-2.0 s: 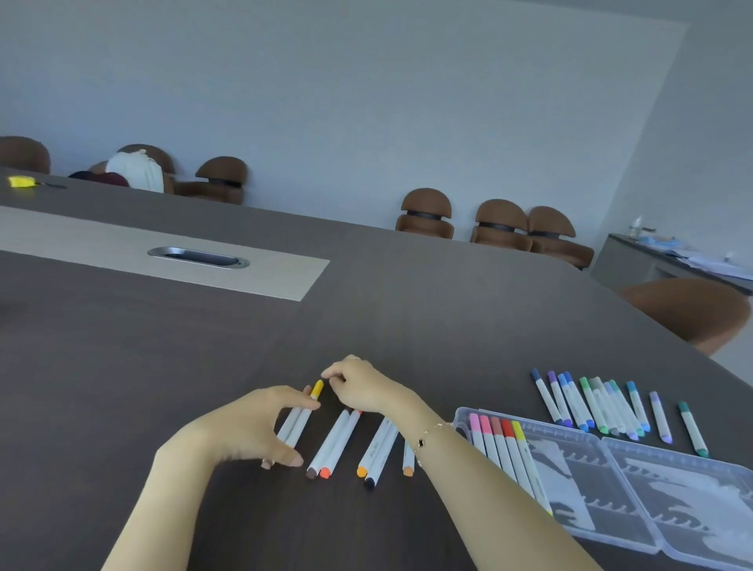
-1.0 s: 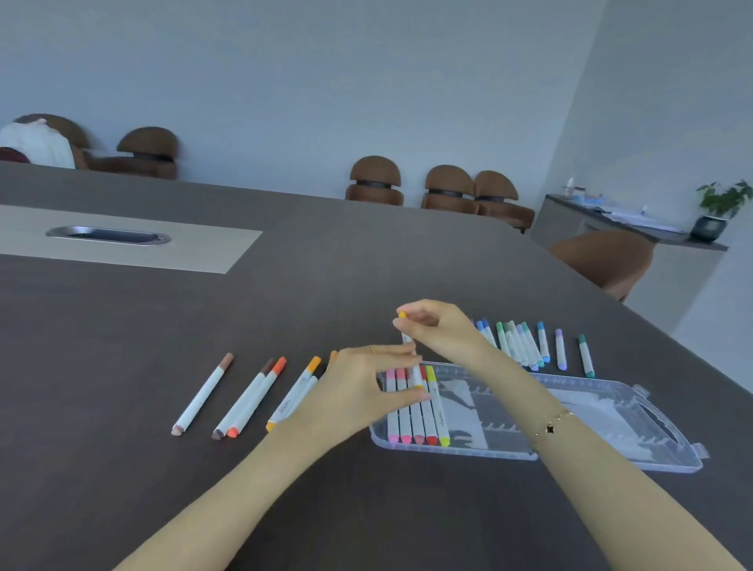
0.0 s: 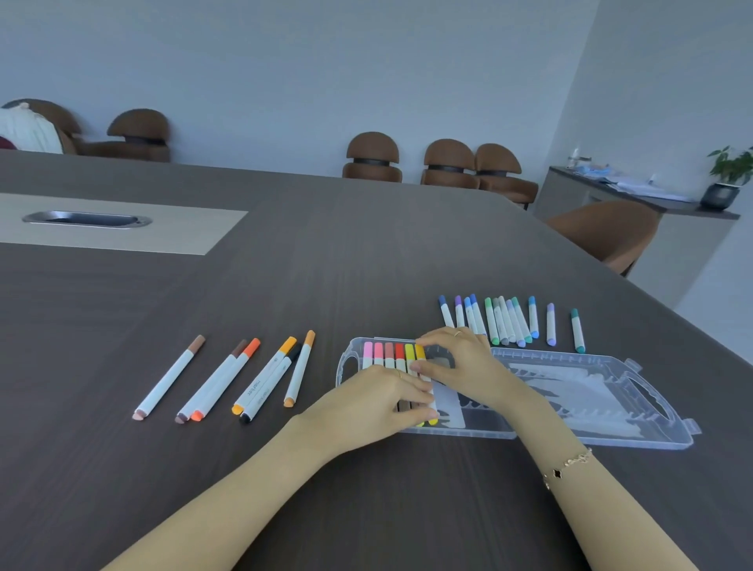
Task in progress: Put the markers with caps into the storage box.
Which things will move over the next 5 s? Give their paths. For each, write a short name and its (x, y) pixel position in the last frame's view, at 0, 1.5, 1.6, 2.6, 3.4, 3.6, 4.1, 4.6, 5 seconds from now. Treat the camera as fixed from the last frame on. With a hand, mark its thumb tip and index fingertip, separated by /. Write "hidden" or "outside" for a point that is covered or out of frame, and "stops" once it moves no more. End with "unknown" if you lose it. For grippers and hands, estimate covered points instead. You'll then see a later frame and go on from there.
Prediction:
orange-capped marker: (264, 376) (272, 350) (294, 345) (436, 376) stops
tan-orange-capped marker: (299, 369) (299, 369) (299, 369) (299, 369) (299, 369) (299, 369) (299, 369) (364, 337) (446, 369)
left hand: (434, 407)/(438, 397) (265, 393)/(274, 358) (285, 391)/(292, 357) (446, 419)/(452, 410) (370, 376)/(381, 367) (331, 394)/(340, 371) (318, 386)/(325, 376) (369, 384)/(378, 362) (458, 407)/(464, 390)
right hand: (411, 359)/(412, 339) (284, 310)/(289, 316) (306, 300)/(312, 303) (421, 351)/(419, 336) (410, 339)/(407, 330) (357, 327)/(347, 324) (316, 322)/(298, 315) (362, 310)/(361, 301) (432, 345)/(431, 337)

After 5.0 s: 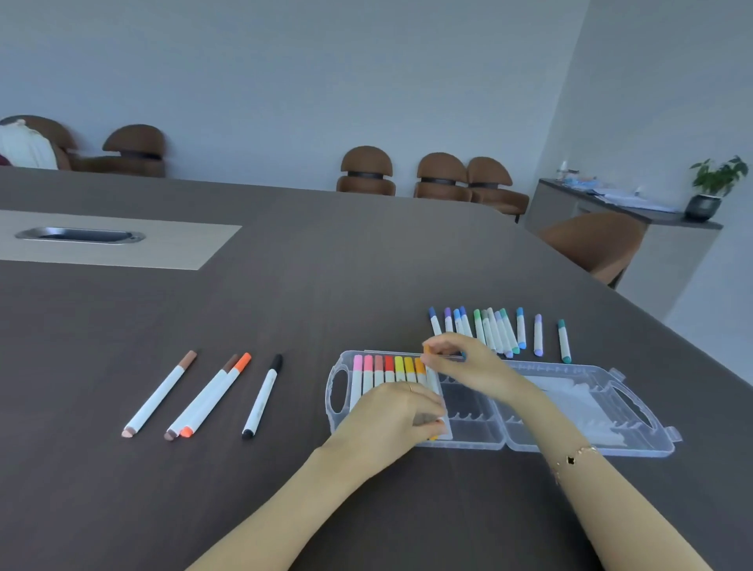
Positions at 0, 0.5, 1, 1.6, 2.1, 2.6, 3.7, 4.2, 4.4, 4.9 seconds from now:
red-orange-capped marker: (216, 396) (216, 396) (216, 396) (216, 396) (228, 378) (425, 366) (447, 392) stops
left hand: (445, 419)/(451, 402) (454, 427)/(464, 416) (448, 430)/(461, 414) (199, 439)/(213, 396) (218, 420)/(232, 381) (442, 411)/(433, 379) (468, 420)/(466, 410) (189, 379)/(195, 368) (153, 409)/(157, 382) (149, 434)/(160, 400)
right hand: (420, 358)/(420, 350) (425, 373)/(423, 354) (423, 380)/(422, 361) (280, 349)/(275, 346) (258, 336)/(251, 343) (414, 337)/(417, 331) (438, 376)/(431, 352) (345, 347)/(336, 341) (243, 347)/(234, 341) (201, 351)/(183, 343)

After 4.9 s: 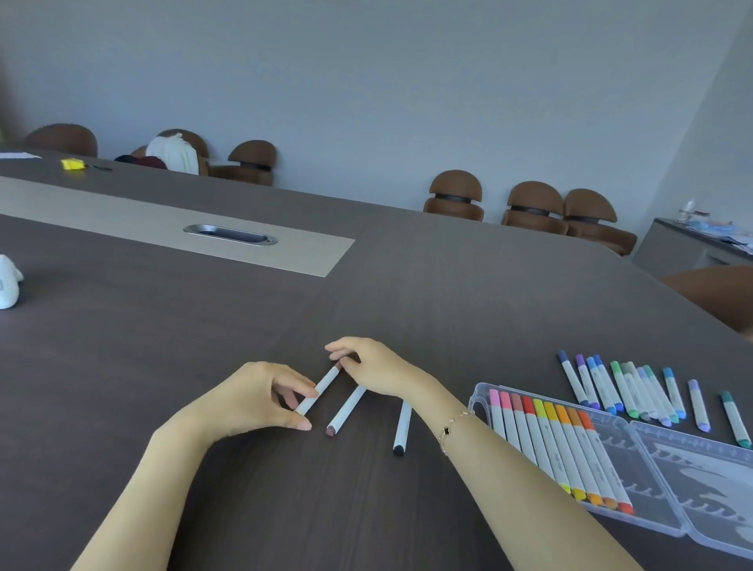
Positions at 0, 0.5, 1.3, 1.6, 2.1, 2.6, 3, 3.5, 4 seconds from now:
light brown-capped marker: (318, 391) (339, 384) (637, 447) (645, 460) (640, 465) (627, 461) stops
dark brown-capped marker: (348, 406) (348, 406) (348, 406) (348, 406) (348, 406) (348, 406) (348, 406) (352, 403) (501, 394)
left hand: (314, 428)/(322, 398) (325, 422)/(333, 400) (653, 493)/(638, 453) (662, 505)/(652, 475) (662, 505)/(651, 477) (549, 428)/(557, 417) (357, 397)/(356, 376) (344, 442)/(357, 401) (515, 439)/(512, 399)
right hand: (346, 357)/(328, 346) (348, 355)/(347, 348) (598, 406)/(588, 392) (603, 423)/(589, 397) (603, 435)/(589, 410) (581, 400)/(568, 388) (432, 367)/(419, 361) (380, 369)/(365, 364) (490, 358)/(486, 341)

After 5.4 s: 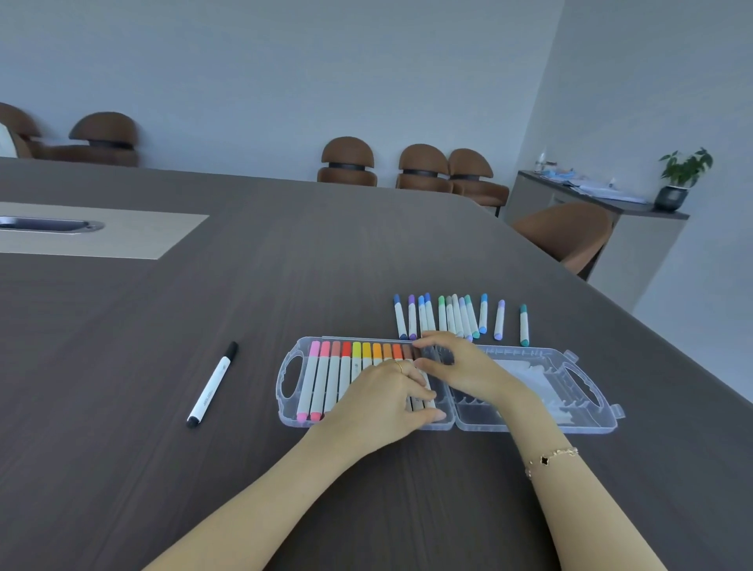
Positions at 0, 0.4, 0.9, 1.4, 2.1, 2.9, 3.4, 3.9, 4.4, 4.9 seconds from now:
dark brown-capped marker: (425, 383) (377, 389) stops
black-capped marker: (213, 384) (213, 384) (213, 384) (220, 384) (416, 366) (437, 383) (435, 384) (388, 387) stops
left hand: (445, 405)/(440, 388) (366, 366)/(377, 355) (181, 435)/(201, 395) (211, 423)/(230, 383) (417, 401)/(426, 375) (443, 405)/(454, 388) (437, 406)/(453, 390) (371, 363)/(384, 362) (305, 318)/(318, 322) (312, 326)/(322, 332)
right hand: (415, 358)/(408, 341) (396, 333)/(390, 321) (259, 338)/(245, 333) (231, 348)/(223, 338) (403, 341)/(402, 325) (427, 365)/(422, 345) (426, 366)/(419, 345) (403, 349)/(394, 342) (441, 313)/(435, 319) (417, 309)/(426, 310)

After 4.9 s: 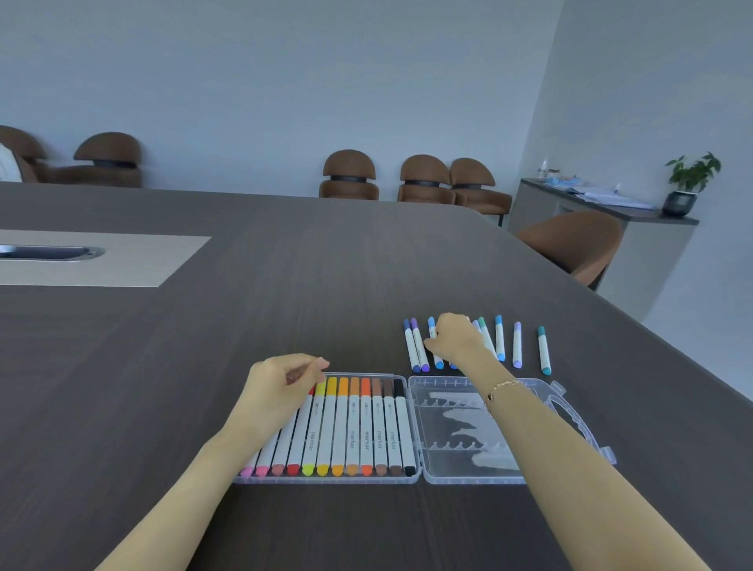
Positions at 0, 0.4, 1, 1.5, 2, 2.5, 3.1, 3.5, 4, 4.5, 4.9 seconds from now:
sky blue-capped marker: (435, 343) (434, 336) (427, 426) stops
cerulean blue-capped marker: (500, 338) (500, 338) (500, 338) (500, 338) (500, 338) (501, 338) (443, 413) (437, 426) stops
left hand: (321, 363)/(331, 369) (321, 365)/(330, 364) (431, 379)/(427, 373) (428, 381)/(428, 378) (422, 378)/(424, 375) (392, 347)/(398, 342) (439, 359)/(432, 349) (448, 378)/(437, 374) (441, 387)/(435, 374) (419, 368)/(425, 360) (373, 346)/(382, 341)
right hand: (430, 335)/(439, 336) (426, 327)/(437, 336) (423, 409)/(433, 414) (418, 444)/(433, 443) (465, 366)/(472, 385) (498, 329)/(505, 331) (443, 403)/(446, 416) (429, 411)/(435, 430) (429, 416)/(445, 430) (432, 406)/(449, 422) (435, 325)/(443, 338)

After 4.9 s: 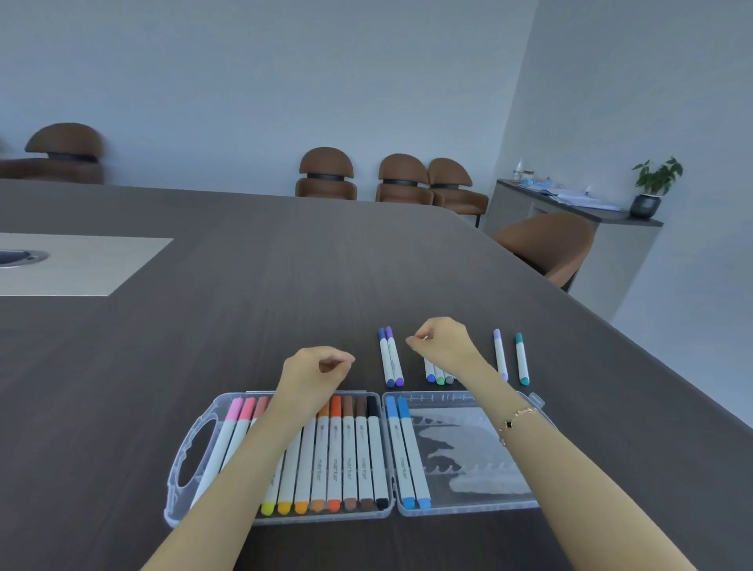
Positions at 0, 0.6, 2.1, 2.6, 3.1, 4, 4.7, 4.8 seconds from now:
royal blue-capped marker: (429, 369) hidden (422, 439) (425, 449) stops
navy-capped marker: (386, 357) (386, 357) (386, 357) (386, 357) (386, 357) (393, 382) (435, 447) (436, 447)
left hand: (345, 360)/(355, 355) (340, 355)/(350, 350) (430, 389)/(425, 383) (430, 403)/(423, 395) (355, 353)/(360, 351) (377, 331)/(376, 324) (434, 395)/(429, 386) (433, 395)/(429, 387)
right hand: (411, 335)/(420, 349) (385, 327)/(398, 344) (414, 418)/(424, 444) (417, 439)/(442, 457) (409, 385)/(431, 402) (396, 379)/(417, 394) (431, 437)/(440, 452) (432, 437)/(437, 451)

